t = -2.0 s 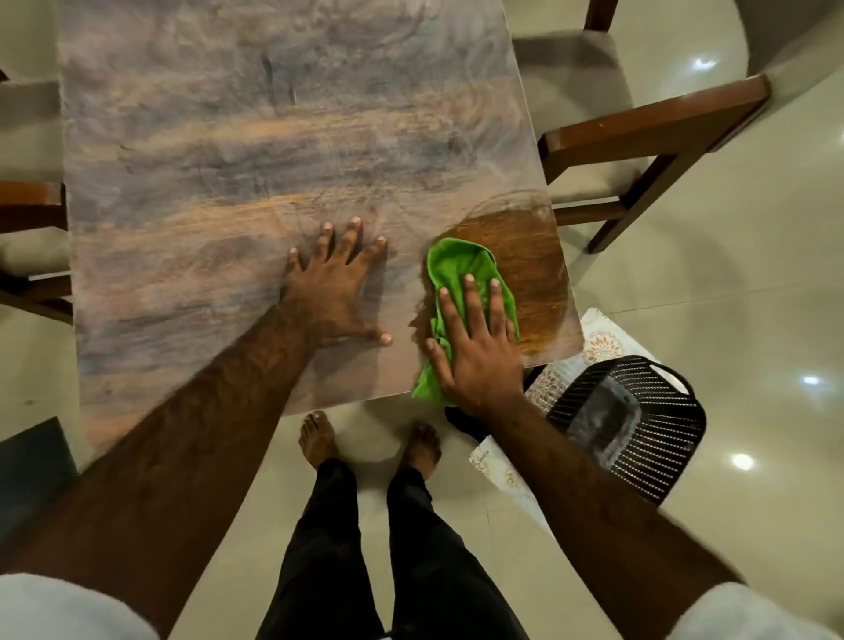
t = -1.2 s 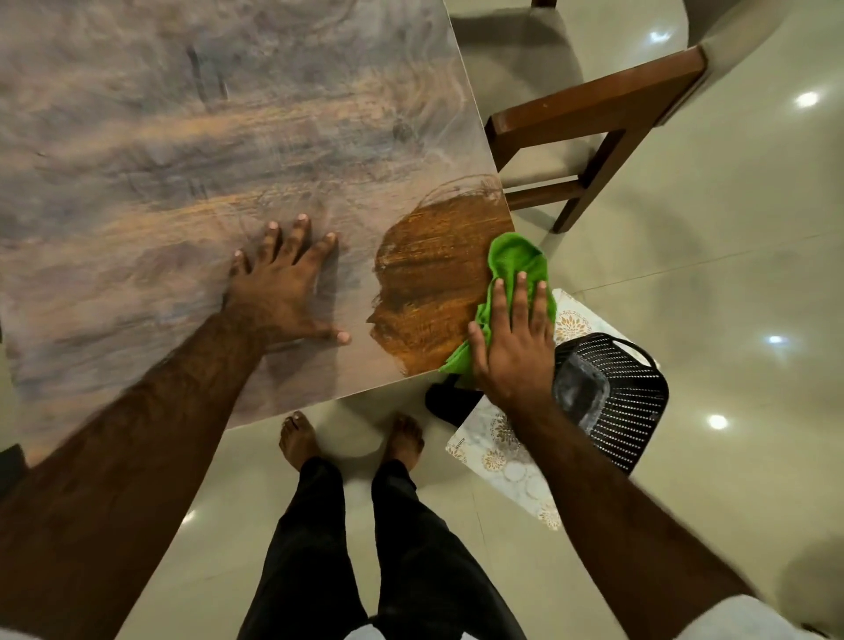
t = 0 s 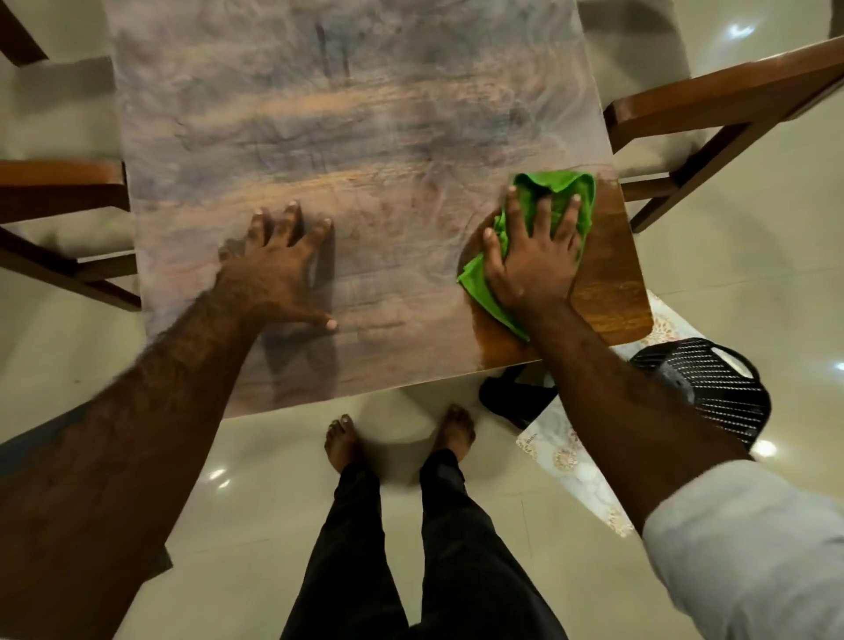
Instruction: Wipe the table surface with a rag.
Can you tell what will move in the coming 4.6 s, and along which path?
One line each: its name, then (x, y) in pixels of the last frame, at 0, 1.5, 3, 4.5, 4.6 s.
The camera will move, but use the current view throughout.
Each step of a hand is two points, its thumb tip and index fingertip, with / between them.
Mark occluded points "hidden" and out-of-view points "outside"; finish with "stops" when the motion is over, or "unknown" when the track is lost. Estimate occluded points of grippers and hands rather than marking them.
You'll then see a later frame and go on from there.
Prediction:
green cleaning rag: (531, 251) (486, 271) (349, 322) (210, 345) (247, 314)
left hand: (345, 326)/(324, 211) (320, 333)/(318, 216) (177, 296)/(201, 200) (147, 217)/(173, 184) (151, 212)/(173, 179)
right hand: (489, 234)/(517, 193) (447, 252)/(480, 216) (313, 312)/(341, 268) (178, 360)/(205, 307) (213, 308)/(246, 262)

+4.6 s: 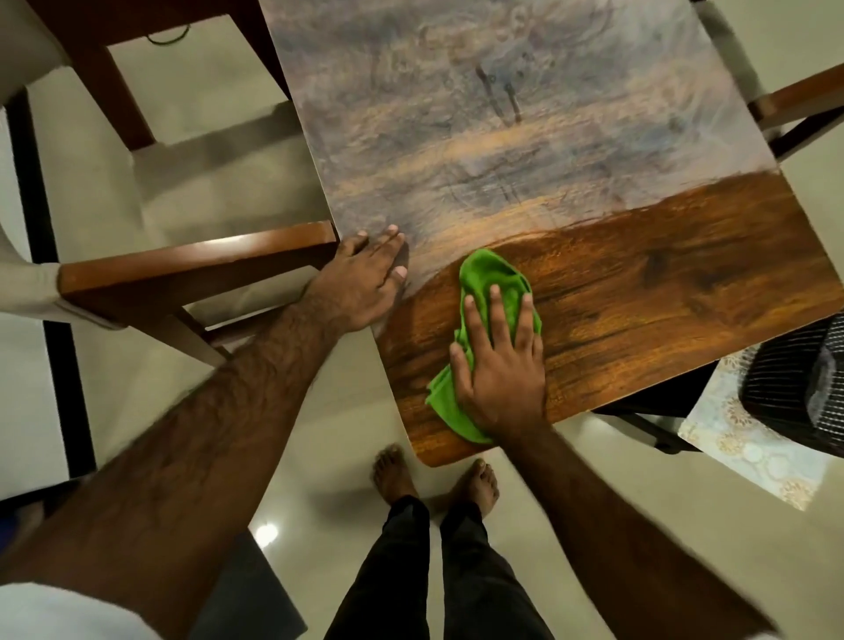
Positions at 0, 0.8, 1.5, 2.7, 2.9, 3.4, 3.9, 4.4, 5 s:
green cleaning rag: (489, 346) (407, 313) (459, 274) (394, 149) (477, 182) (468, 181) (523, 206) (606, 134) (584, 121)
left hand: (402, 262)/(397, 230) (469, 313)/(420, 265) (509, 266)/(493, 222) (438, 131)/(404, 100) (525, 176)/(499, 134) (512, 163)/(479, 129) (561, 191)/(536, 152) (658, 126)/(638, 89) (631, 105)/(605, 69)
right hand: (455, 346)/(477, 297) (542, 291)/(566, 247) (553, 294)/(565, 253) (552, 296)/(562, 257) (550, 297)/(562, 255) (646, 213)/(655, 167) (651, 211)/(658, 164) (655, 210)/(680, 159) (736, 195)/(757, 161)

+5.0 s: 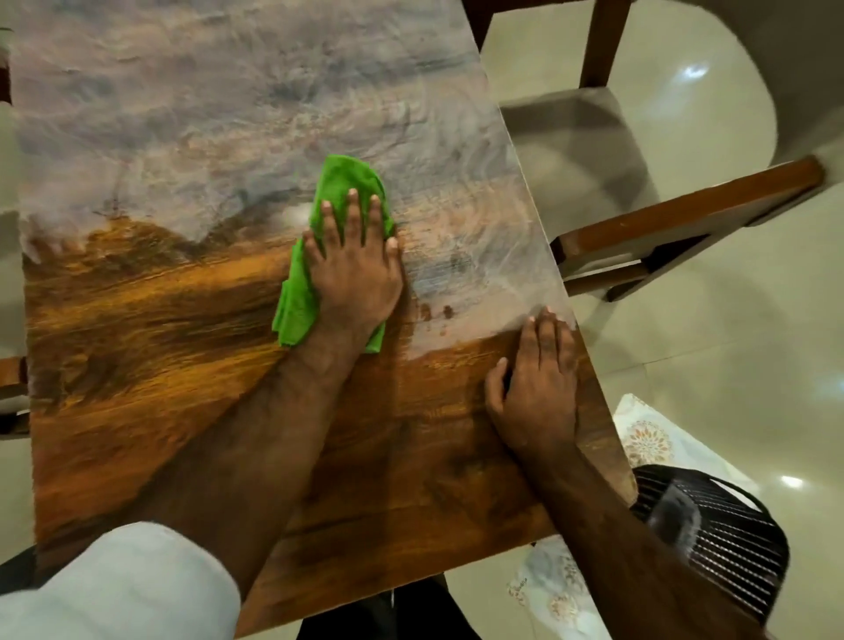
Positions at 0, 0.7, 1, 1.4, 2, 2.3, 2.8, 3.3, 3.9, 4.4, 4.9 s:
green cleaning rag: (336, 256) (392, 255) (487, 256) (479, 326) (487, 300) (467, 305) (502, 302) (505, 361) (410, 316) (416, 315) (268, 478)
left hand: (390, 241)/(366, 198) (448, 246)/(436, 202) (551, 265)/(549, 218) (520, 363)/(548, 320) (360, 300)/(339, 253) (349, 304)/(333, 257) (349, 305)/(332, 256) (349, 305)/(333, 256) (340, 305)/(326, 259) (215, 324)/(202, 274) (180, 333)/(172, 280)
right hand: (505, 357)/(540, 315) (513, 356)/(551, 320) (508, 349)/(553, 323) (512, 351)/(555, 322) (487, 295)/(559, 267) (424, 290)/(482, 239) (458, 275)/(511, 224) (461, 361)/(504, 294) (366, 317)/(399, 254) (374, 301)/(418, 248) (232, 480)/(263, 402)

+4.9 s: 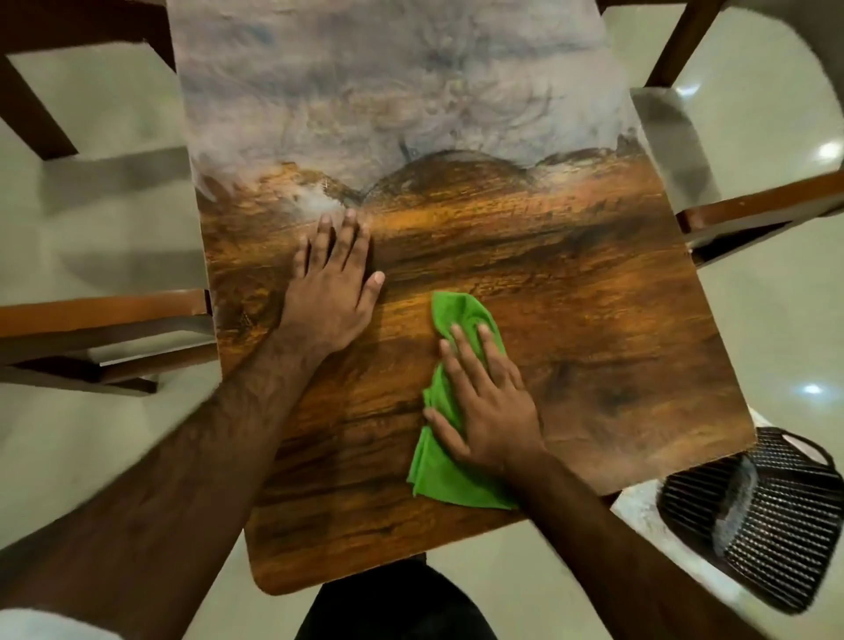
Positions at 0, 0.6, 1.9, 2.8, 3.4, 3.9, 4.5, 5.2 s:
green cleaning rag: (463, 406) (349, 227) (232, 172) (215, 94) (290, 111) (365, 200) (383, 157) (403, 114)
left hand: (376, 273)/(358, 225) (327, 269)/(281, 219) (270, 153)/(239, 117) (241, 67)/(205, 38) (325, 95)/(299, 61) (402, 188)/(376, 147) (420, 145)/(393, 109) (439, 104)/(414, 68)
right hand: (429, 408)/(450, 340) (304, 221)/(329, 171) (411, 217)/(427, 181) (416, 218)/(429, 181) (417, 219)/(428, 182) (425, 207)/(441, 173) (435, 195)/(450, 162) (519, 188)/(532, 163)

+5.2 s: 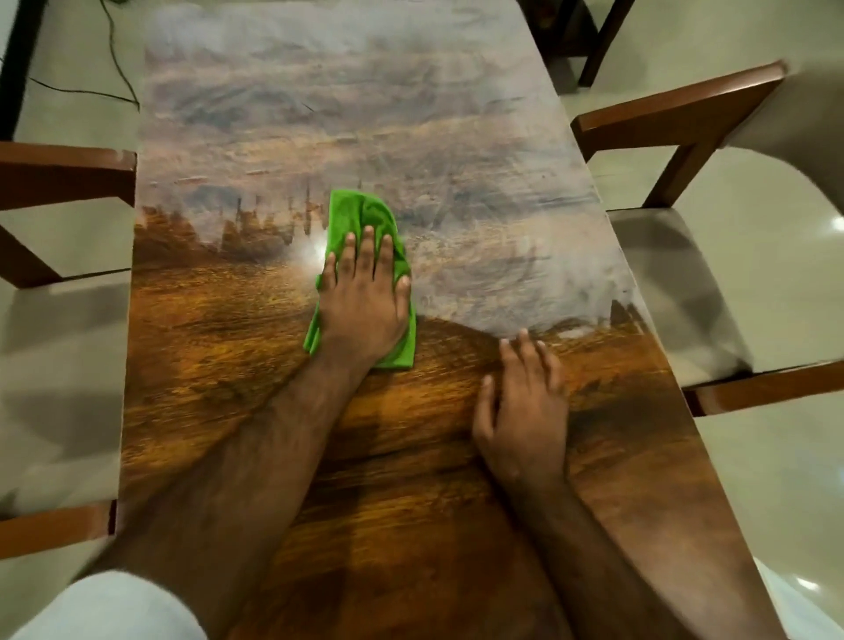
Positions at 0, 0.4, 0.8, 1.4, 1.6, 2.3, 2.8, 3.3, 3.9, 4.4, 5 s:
green cleaning rag: (363, 282) (419, 307) (491, 361) (532, 249) (557, 328) (607, 328) (594, 248) (643, 351) (571, 315) (484, 250) (420, 211)
left hand: (402, 275)/(377, 235) (462, 297)/(436, 256) (533, 358)/(511, 307) (575, 248)/(553, 211) (604, 339)/(585, 291) (654, 336)/(635, 289) (641, 244)/(615, 208) (705, 377)/(678, 319) (452, 322)/(430, 274) (439, 305)/(405, 257) (308, 357)/(279, 309)
right hand: (489, 377)/(507, 342) (556, 381)/(571, 347) (562, 382)/(573, 348) (588, 393)/(588, 360) (608, 391)/(606, 366) (669, 402)/(664, 387) (703, 399)/(676, 386) (727, 392)/(705, 376) (535, 298)/(566, 249) (453, 238)/(492, 199) (377, 201)/(419, 166)

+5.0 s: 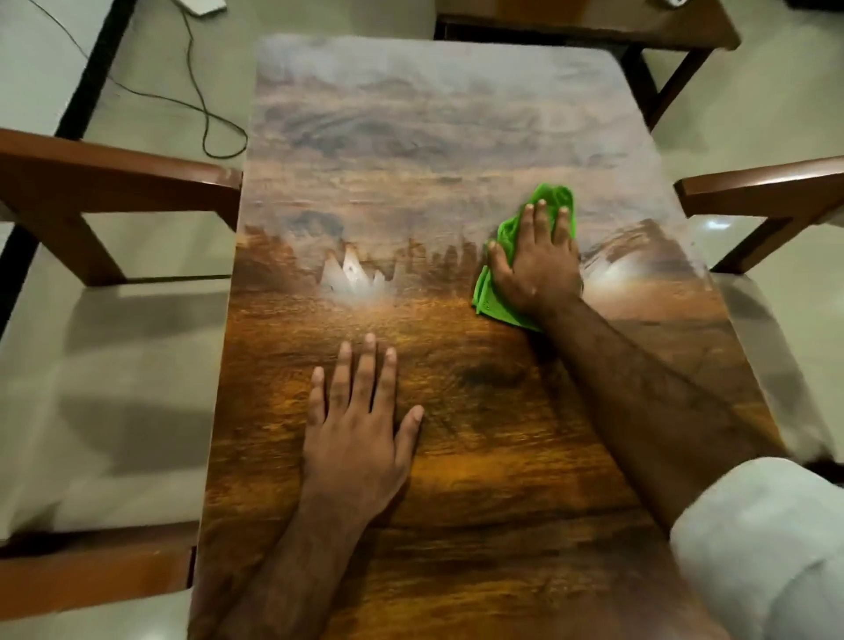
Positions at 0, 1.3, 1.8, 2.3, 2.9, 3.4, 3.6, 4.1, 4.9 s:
green cleaning rag: (530, 260) (269, 247) (296, 383) outside hidden hidden hidden outside outside
right hand: (491, 246)/(532, 214) (224, 245)/(249, 195) (286, 345)/(301, 350) outside unknown

